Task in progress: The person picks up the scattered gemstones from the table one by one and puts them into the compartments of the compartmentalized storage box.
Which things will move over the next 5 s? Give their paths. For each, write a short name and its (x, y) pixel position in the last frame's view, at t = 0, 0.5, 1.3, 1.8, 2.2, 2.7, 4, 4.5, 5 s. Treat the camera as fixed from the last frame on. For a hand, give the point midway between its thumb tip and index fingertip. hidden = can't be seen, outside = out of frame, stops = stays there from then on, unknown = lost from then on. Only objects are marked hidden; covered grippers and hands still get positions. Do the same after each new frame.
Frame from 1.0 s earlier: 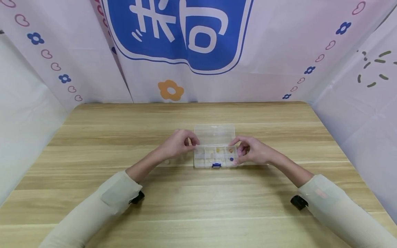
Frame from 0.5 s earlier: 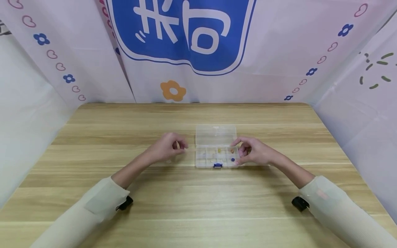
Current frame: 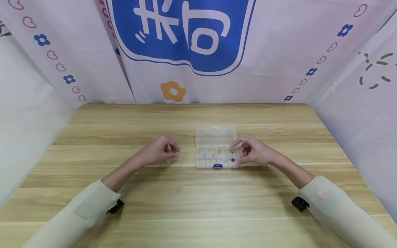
small pale translucent gemstone: (169, 162) (169, 162) (171, 161) (173, 161) (174, 158) (177, 157) (184, 155) (188, 154) (194, 153)
left hand: (172, 154) (168, 158) (166, 164) (167, 161) (168, 158) (171, 157) (178, 155) (182, 155) (189, 153)

